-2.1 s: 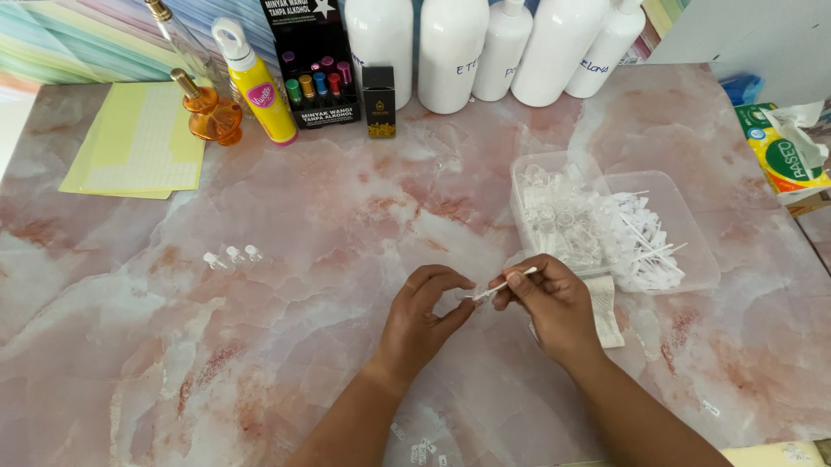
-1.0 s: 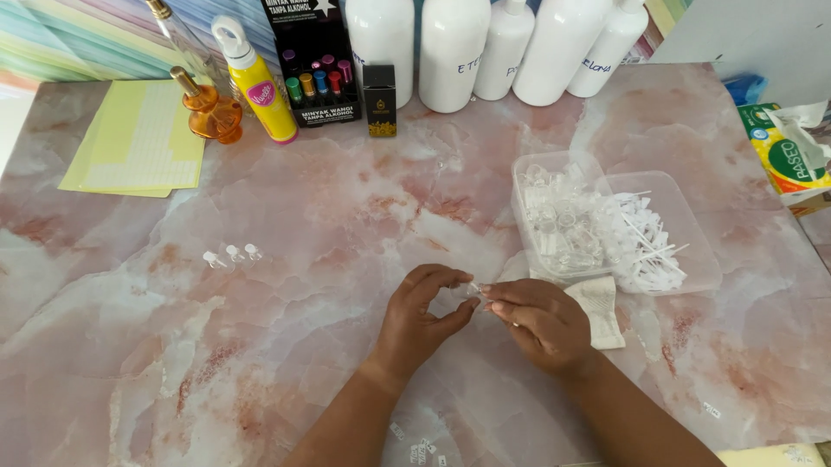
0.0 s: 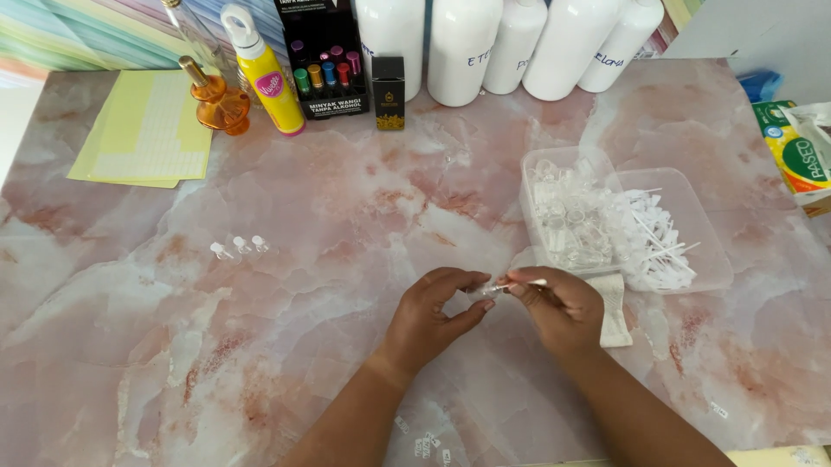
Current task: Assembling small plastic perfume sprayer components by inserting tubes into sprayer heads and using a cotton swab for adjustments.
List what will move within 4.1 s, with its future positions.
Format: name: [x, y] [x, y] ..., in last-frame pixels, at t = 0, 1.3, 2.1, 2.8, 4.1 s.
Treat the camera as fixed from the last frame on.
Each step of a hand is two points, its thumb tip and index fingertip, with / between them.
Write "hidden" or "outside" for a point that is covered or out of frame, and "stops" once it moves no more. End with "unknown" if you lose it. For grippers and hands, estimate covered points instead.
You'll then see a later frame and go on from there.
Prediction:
white cotton swab: [517, 285] [503, 304] [517, 296] [508, 281] [507, 284]
left hand: [487, 304]/[484, 277] [480, 292]/[481, 272] [486, 295]/[485, 272] [479, 279]/[486, 256] [488, 295]/[484, 271]
right hand: [510, 288]/[508, 275] [507, 297]/[498, 292] [495, 295]/[499, 285] [502, 282]/[497, 273] [507, 279]/[497, 283]

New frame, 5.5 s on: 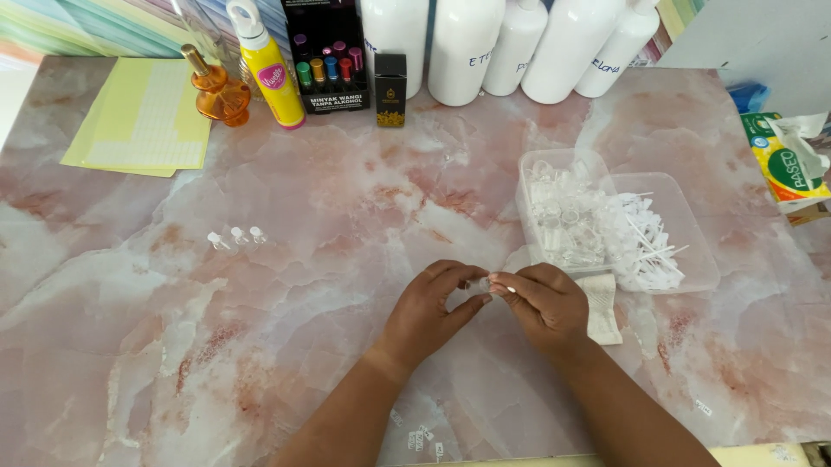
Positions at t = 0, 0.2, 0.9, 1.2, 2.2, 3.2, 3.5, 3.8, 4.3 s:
white cotton swab: [504, 287] [502, 288] [503, 288] [510, 288] [504, 289] [519, 274] [519, 273] [518, 275] [510, 274]
small clear plastic sprayer part: [482, 285] [482, 284] [483, 286] [482, 286] [480, 288] [467, 278] [455, 255] [461, 261] [451, 255]
left hand: [486, 296]/[486, 271] [477, 290]/[478, 269] [480, 297]/[481, 274] [482, 294]/[478, 272] [486, 299]/[484, 275] [471, 288]/[465, 265] [456, 263]/[458, 241] [466, 272]/[463, 247] [460, 269]/[449, 246]
right hand: [498, 282]/[493, 271] [497, 280]/[495, 283] [499, 280]/[491, 279] [497, 284]/[492, 281] [499, 280]/[494, 277] [532, 267]/[517, 269] [532, 269]/[522, 266] [531, 276]/[520, 272] [488, 282]/[503, 282]

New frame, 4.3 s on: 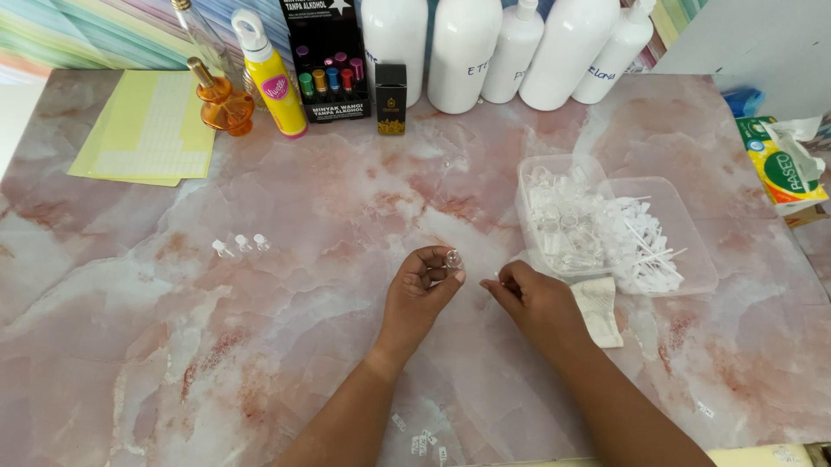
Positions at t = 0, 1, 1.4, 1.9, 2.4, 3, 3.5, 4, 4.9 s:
small clear plastic sprayer part: [453, 261] [458, 259] [465, 264] [485, 278] [481, 274] [473, 279] [450, 261] [462, 268] [480, 274]
white wiping cloth: [599, 311] [565, 319] [503, 319] [496, 306] [487, 302] [485, 303] [518, 274] [496, 276] [506, 272]
left hand: [462, 274]/[451, 251] [467, 284]/[457, 253] [472, 293]/[463, 260] [496, 307]/[484, 271] [484, 301]/[481, 265] [478, 298]/[475, 260] [456, 279]/[448, 253] [469, 287]/[461, 257] [481, 294]/[476, 266]
right hand: [490, 286]/[505, 286] [587, 334]/[603, 334] [516, 304]/[526, 295] [506, 278]/[503, 271] [490, 293]/[490, 285] [488, 290]/[487, 280] [557, 250]/[530, 243] [519, 282]/[525, 278] [512, 284]/[496, 271]

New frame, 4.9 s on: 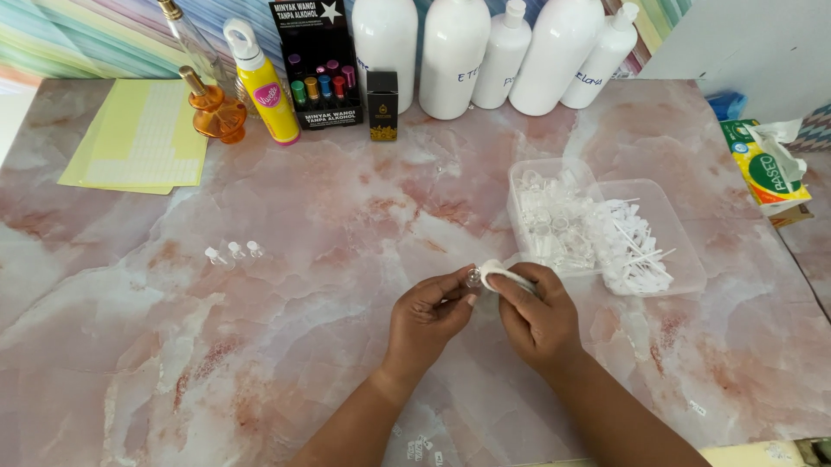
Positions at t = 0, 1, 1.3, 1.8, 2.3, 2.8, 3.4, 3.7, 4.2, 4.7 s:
small clear plastic sprayer part: [474, 279] [457, 274] [463, 278] [453, 274] [455, 271] [464, 275] [475, 282] [468, 277] [468, 278] [476, 282]
white wiping cloth: [497, 276] [485, 286] [489, 280] [482, 283] [480, 282] [486, 281] [491, 290] [484, 289] [482, 287] [488, 294]
left hand: [474, 299]/[470, 271] [463, 290]/[457, 266] [470, 291]/[462, 265] [464, 289]/[456, 259] [449, 282]/[452, 258] [465, 285]/[464, 256] [477, 302]/[460, 256] [475, 299]/[462, 259] [462, 290]/[464, 255] [471, 296]/[441, 245]
right hand: [505, 288]/[489, 275] [487, 306]/[477, 295] [497, 296]/[482, 283] [484, 304]/[467, 290] [486, 300]/[467, 286] [491, 297]/[477, 278] [503, 291]/[490, 284] [493, 291]/[479, 282] [494, 290]/[479, 273] [504, 283]/[485, 267]

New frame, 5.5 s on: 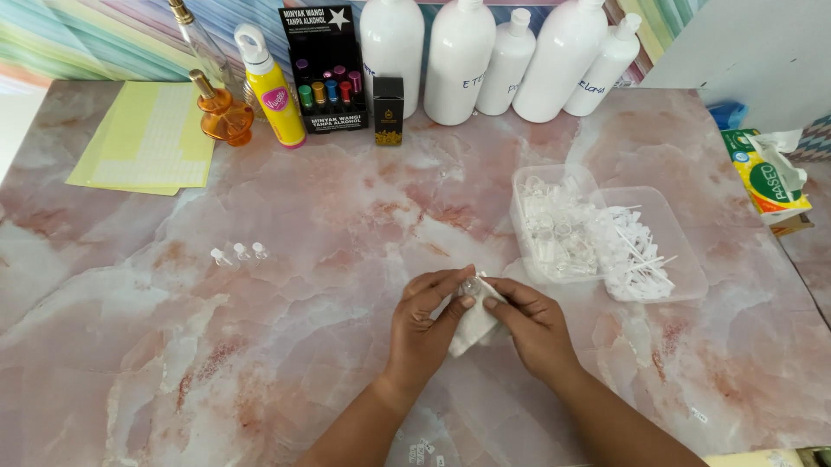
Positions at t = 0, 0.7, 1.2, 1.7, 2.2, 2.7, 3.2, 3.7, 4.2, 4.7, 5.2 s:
small clear plastic sprayer part: [469, 288] [472, 291] [463, 279] [469, 282] [468, 281] [470, 290] [479, 286] [475, 288] [471, 277] [463, 277] [452, 278]
white wiping cloth: [475, 320] [483, 330] [478, 332] [484, 319] [489, 288] [489, 286] [497, 285] [493, 290] [489, 283] [481, 314] [480, 316]
left hand: [470, 300]/[469, 269] [472, 302]/[470, 281] [465, 291]/[465, 270] [470, 296]/[468, 272] [472, 299]/[468, 269] [489, 308]/[472, 279] [488, 305]/[468, 262] [485, 302]/[475, 272] [478, 302]/[471, 264] [464, 295]/[473, 266] [458, 289]/[458, 270]
right hand: [488, 301]/[481, 279] [492, 302]/[486, 289] [486, 305]/[481, 295] [501, 300]/[491, 282] [498, 308]/[486, 296] [500, 299]/[487, 284] [506, 299]/[492, 287] [501, 295]/[490, 282] [492, 304]/[485, 285] [490, 303]/[486, 277] [495, 300]/[487, 289]

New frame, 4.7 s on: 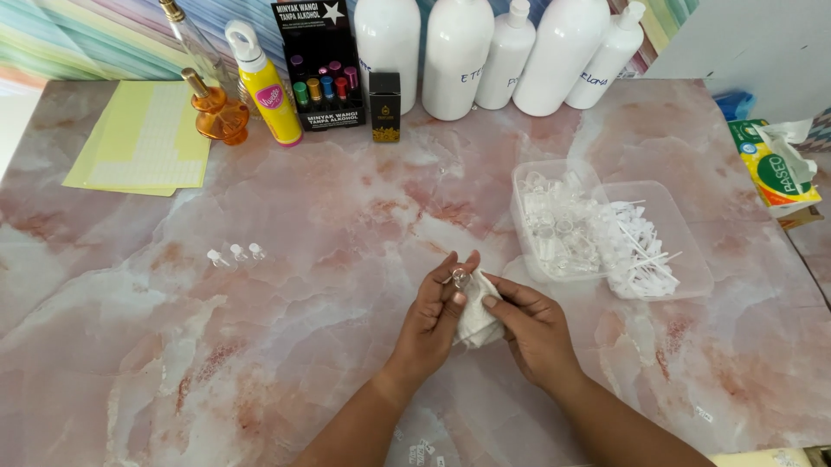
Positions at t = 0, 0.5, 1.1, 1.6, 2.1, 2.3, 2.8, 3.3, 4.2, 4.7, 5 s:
small clear plastic sprayer part: [460, 276] [449, 278] [452, 280] [474, 282] [466, 287] [470, 292] [462, 284] [449, 274] [481, 291] [473, 299] [467, 299]
white wiping cloth: [479, 313] [479, 315] [475, 290] [484, 298] [484, 298] [479, 315] [476, 310] [543, 313] [576, 301] stops
left hand: [461, 295]/[470, 265] [456, 289]/[456, 269] [462, 293]/[453, 255] [470, 298]/[438, 251] [470, 300]/[428, 245] [477, 304]/[436, 243] [463, 296]/[420, 243] [454, 287]/[415, 239] [480, 303]/[466, 268] [471, 312]/[467, 251] [465, 314]/[457, 248]
right hand: [489, 301]/[484, 275] [494, 299]/[486, 287] [482, 311]/[475, 288] [501, 288]/[484, 275] [487, 298]/[484, 274] [484, 298]/[475, 281] [481, 308]/[474, 296] [576, 314]/[552, 320] [483, 300]/[481, 279] [473, 306]/[469, 288] [467, 306]/[461, 288]

